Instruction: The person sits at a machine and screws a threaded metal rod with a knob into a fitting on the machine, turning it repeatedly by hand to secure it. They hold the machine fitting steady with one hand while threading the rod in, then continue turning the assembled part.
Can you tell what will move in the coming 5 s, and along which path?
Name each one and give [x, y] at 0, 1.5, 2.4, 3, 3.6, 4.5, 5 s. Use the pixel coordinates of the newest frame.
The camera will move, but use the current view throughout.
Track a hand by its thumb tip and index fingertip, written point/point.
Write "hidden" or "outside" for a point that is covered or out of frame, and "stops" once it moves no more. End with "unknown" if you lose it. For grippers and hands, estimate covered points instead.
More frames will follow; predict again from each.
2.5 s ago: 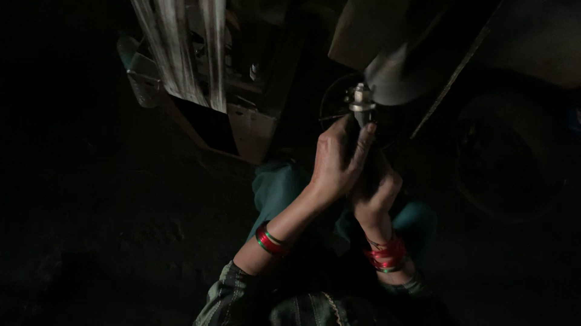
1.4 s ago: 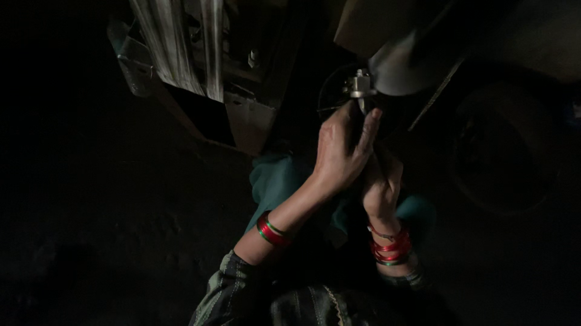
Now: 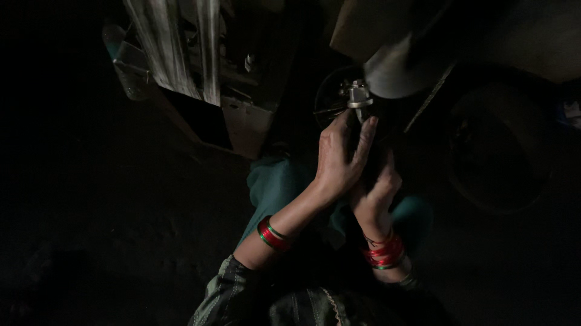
threaded metal rod with brass knob: [362, 116] [361, 113] [356, 107] [357, 112] [367, 124] [377, 126] [373, 116]
left hand: [374, 121]/[367, 121] [371, 119]/[360, 125] [365, 118]/[352, 119] [369, 126]/[354, 124] [369, 130]/[380, 129] [338, 119]/[337, 103] [332, 105]/[331, 91]
right hand: [354, 162]/[379, 144] [354, 159]/[357, 133] [350, 151]/[349, 131] [366, 151]/[347, 140] [366, 164]/[392, 156] [391, 139]/[397, 127] [395, 129]/[405, 120]

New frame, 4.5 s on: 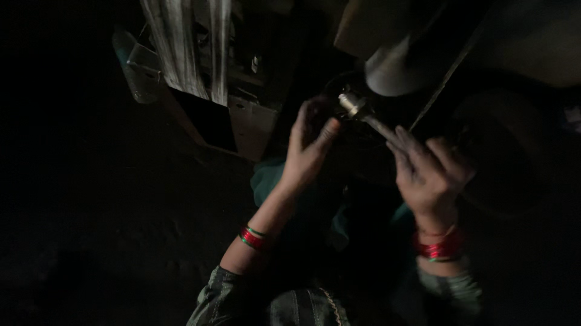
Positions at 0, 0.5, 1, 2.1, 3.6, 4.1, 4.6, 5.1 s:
threaded metal rod with brass knob: [379, 128] [375, 118] [380, 111] [377, 112] [381, 121] [381, 111] [383, 110] [384, 115]
left hand: [340, 121]/[340, 105] [335, 107]/[334, 93] [341, 103]/[337, 91] [341, 100]/[337, 91] [321, 106]/[319, 91] [342, 97]/[342, 85] [341, 94]/[332, 83] [348, 95]/[349, 86]
right hand: [393, 141]/[399, 129] [397, 130]/[407, 121] [411, 123]/[411, 113] [404, 127]/[410, 120] [421, 133]/[423, 124] [414, 129]/[426, 122] [414, 128]/[422, 121] [418, 142]/[432, 134]

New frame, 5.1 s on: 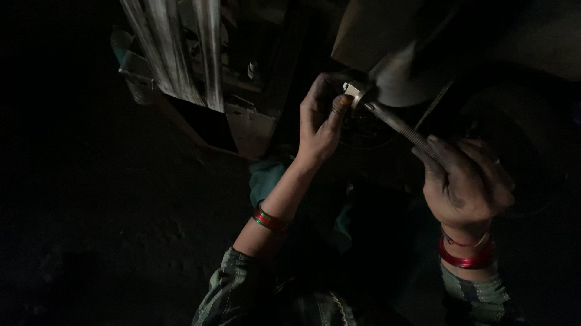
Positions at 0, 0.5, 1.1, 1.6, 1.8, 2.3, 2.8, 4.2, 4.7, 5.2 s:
threaded metal rod with brass knob: [388, 117] [393, 111] [396, 111] [385, 107] [387, 110] [377, 110] [375, 101] [381, 103] [385, 100] [392, 103]
left hand: [350, 96]/[352, 86] [351, 91]/[352, 82] [351, 90]/[352, 86] [331, 80]/[324, 70] [337, 83]/[333, 71] [330, 87]/[319, 68] [328, 86]/[321, 73] [334, 79]/[340, 68] [337, 73]/[346, 63] [349, 78]/[354, 71]
right hand: [423, 145]/[438, 138] [427, 135]/[439, 123] [428, 129]/[433, 123] [404, 124]/[417, 117] [409, 129]/[425, 121] [405, 133]/[414, 141] [409, 119]/[417, 117] [410, 132]/[421, 128] [409, 123]/[424, 120] [427, 128]/[430, 135]

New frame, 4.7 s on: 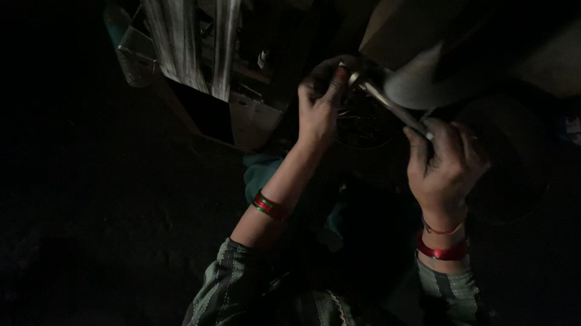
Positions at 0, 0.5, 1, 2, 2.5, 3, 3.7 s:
threaded metal rod with brass knob: [388, 102] [394, 106] [395, 107] [402, 105] [392, 107] [384, 94] [346, 111]
left hand: [343, 71]/[352, 62] [353, 77]/[359, 70] [352, 66]/[356, 62] [359, 71]/[370, 69] [347, 75]/[353, 81] [338, 58]/[353, 57] [302, 81]/[304, 82]
right hand: [410, 127]/[425, 125] [428, 133]/[429, 140] [413, 128]/[421, 138] [438, 126]/[435, 137] [417, 134]/[418, 131] [422, 110]/[411, 136] [421, 154]/[437, 140]

